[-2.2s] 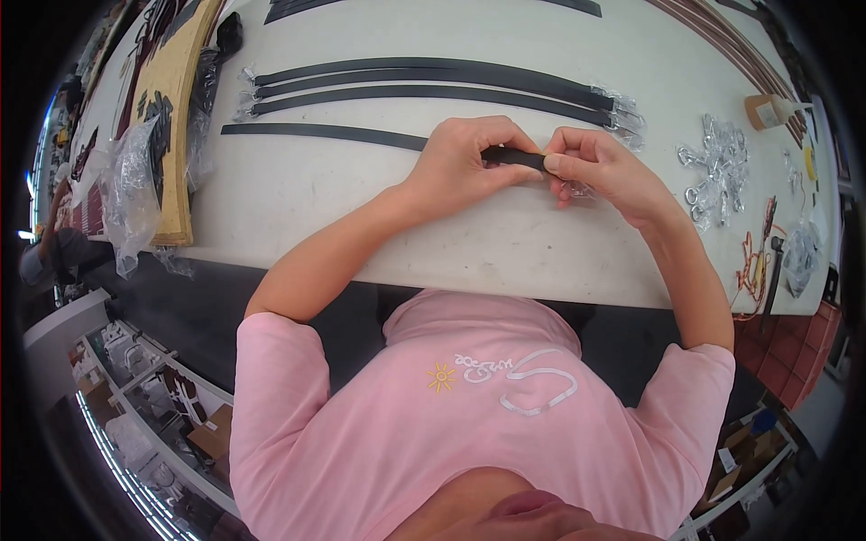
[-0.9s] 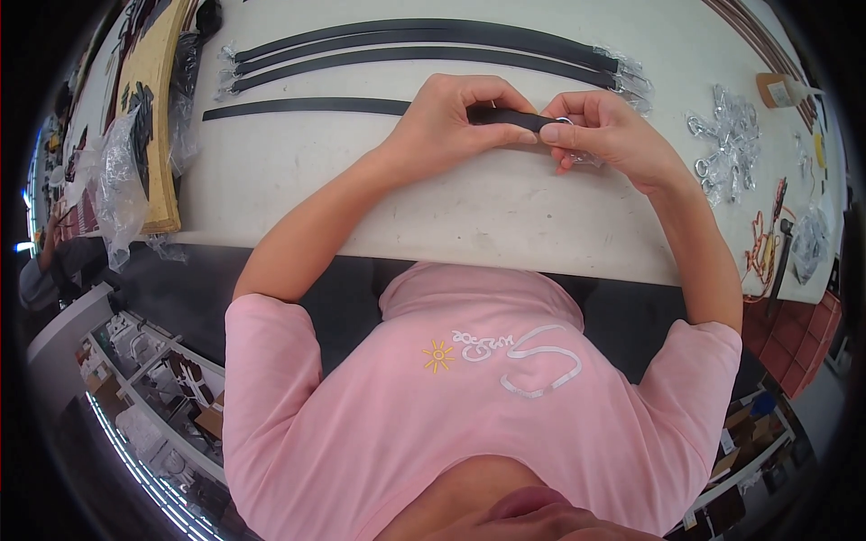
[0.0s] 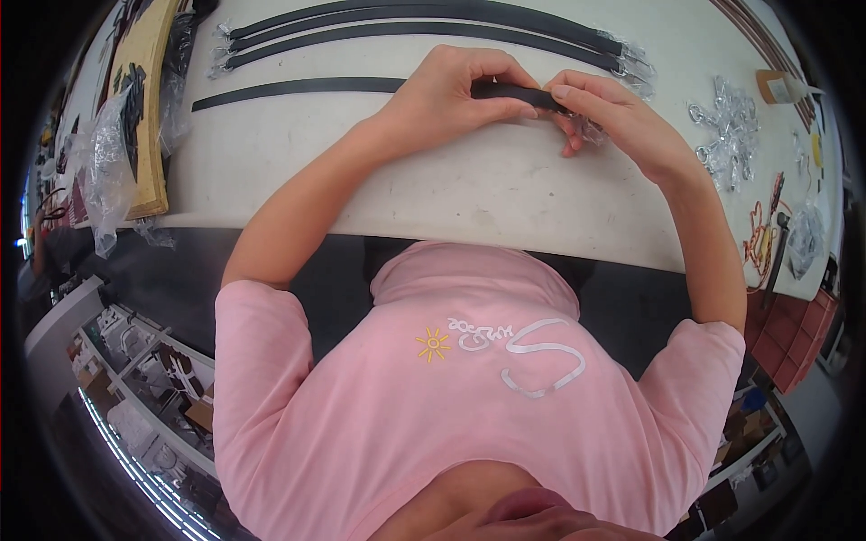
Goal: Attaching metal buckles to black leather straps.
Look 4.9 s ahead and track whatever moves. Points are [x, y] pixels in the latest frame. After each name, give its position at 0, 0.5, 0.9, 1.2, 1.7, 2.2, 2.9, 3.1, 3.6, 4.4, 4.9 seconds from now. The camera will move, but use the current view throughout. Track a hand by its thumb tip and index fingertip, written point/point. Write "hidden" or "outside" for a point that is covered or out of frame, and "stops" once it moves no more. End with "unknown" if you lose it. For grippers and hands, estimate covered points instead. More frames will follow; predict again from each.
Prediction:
black leather strap: [376, 84] [376, 81] [379, 77] [376, 71] [383, 73] [373, 79] [362, 79] [324, 85] [324, 82] [347, 80] [305, 105]
plastic-wrapped metal clasp: [589, 130] [585, 132] [581, 134] [575, 125] [577, 119] [580, 113] [572, 121] hidden hidden hidden [542, 158]
left hand: [528, 114]/[530, 96] [530, 109]/[526, 92] [530, 107]/[529, 87] [523, 109]/[528, 84] [529, 107]/[532, 87] [527, 102]/[530, 79] [525, 98]/[525, 89] [524, 98]/[520, 105] [525, 93]/[519, 103] [526, 87]/[524, 108] [523, 119]/[510, 136]
right hand: [551, 99]/[547, 117] [535, 87]/[541, 110] [544, 75]/[557, 108] [558, 83]/[551, 99] [540, 98]/[543, 104] [555, 68]/[553, 104] [548, 82]/[546, 108] [550, 80]/[545, 109] [547, 77]/[542, 106] [548, 83]/[548, 110] [528, 117]/[525, 133]

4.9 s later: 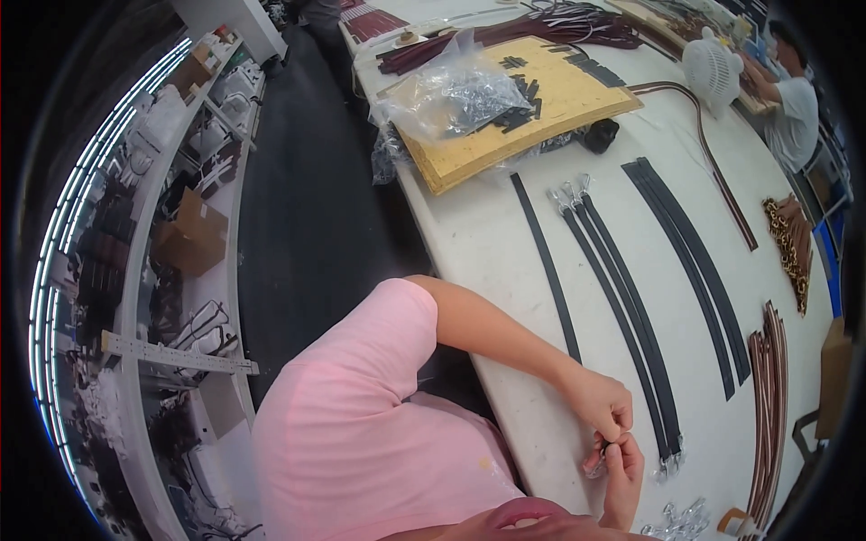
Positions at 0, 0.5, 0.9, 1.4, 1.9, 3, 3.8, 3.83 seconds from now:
black leather strap: [559, 298] [560, 300] [570, 307] [569, 311] [568, 309] [566, 300] [574, 311] [575, 314]
right hand: [614, 442]/[602, 444] [609, 448]/[599, 453] [623, 445]/[607, 453] [632, 439]/[618, 458] [628, 439]/[617, 456] [622, 445]/[612, 454] [624, 446]/[611, 460] [624, 447]/[612, 462]

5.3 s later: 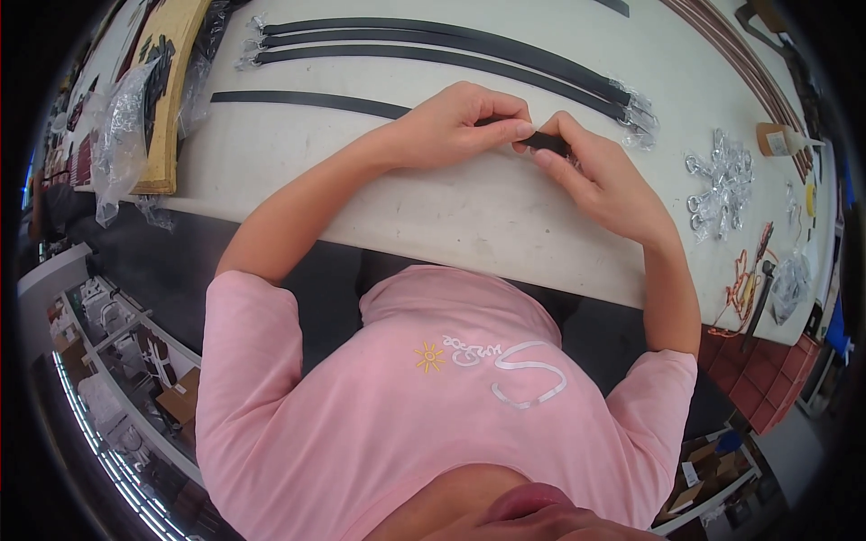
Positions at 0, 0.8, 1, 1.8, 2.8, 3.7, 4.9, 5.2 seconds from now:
black leather strap: [383, 110] [381, 115] [385, 109] [383, 108] [364, 104] [362, 103] [347, 99] [377, 108]
left hand: [529, 133]/[513, 147] [530, 127]/[525, 146] [538, 128]/[532, 142] [534, 131]/[517, 141] [518, 135]/[507, 152] [512, 145]/[506, 149] [514, 134]/[509, 145] [516, 136]/[508, 150]
right hand: [542, 152]/[546, 156] [537, 117]/[535, 152] [555, 117]/[546, 150] [559, 123]/[557, 149] [538, 156]/[535, 165] [537, 135]/[535, 156] [536, 133]/[533, 154] [533, 141]/[533, 159]

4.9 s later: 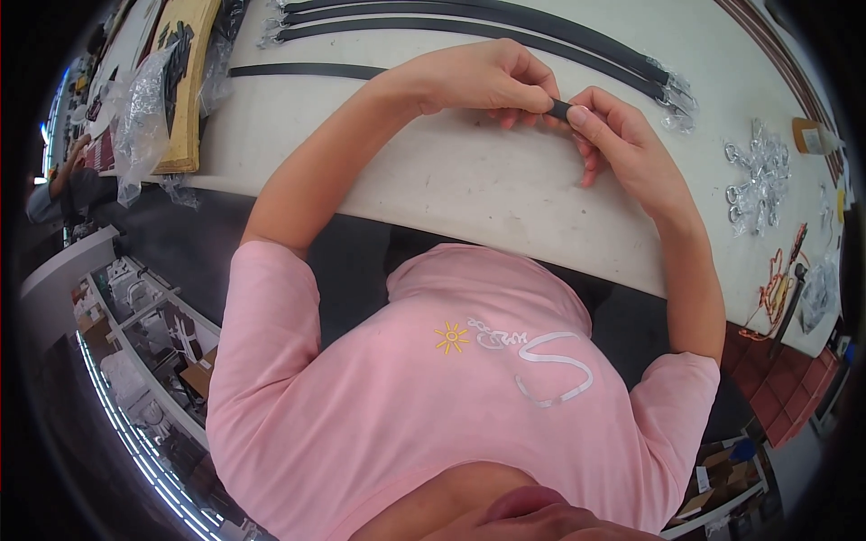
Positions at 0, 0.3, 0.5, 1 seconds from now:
black leather strap: [371, 73] [402, 82] [408, 79] [386, 71]
left hand: [548, 110]/[543, 121] [550, 112]/[541, 127] [559, 107]/[545, 125] [583, 139]/[557, 142]
right hand: [571, 109]/[568, 132] [568, 118]/[568, 137] [573, 120]/[572, 138] [592, 139]/[590, 150]

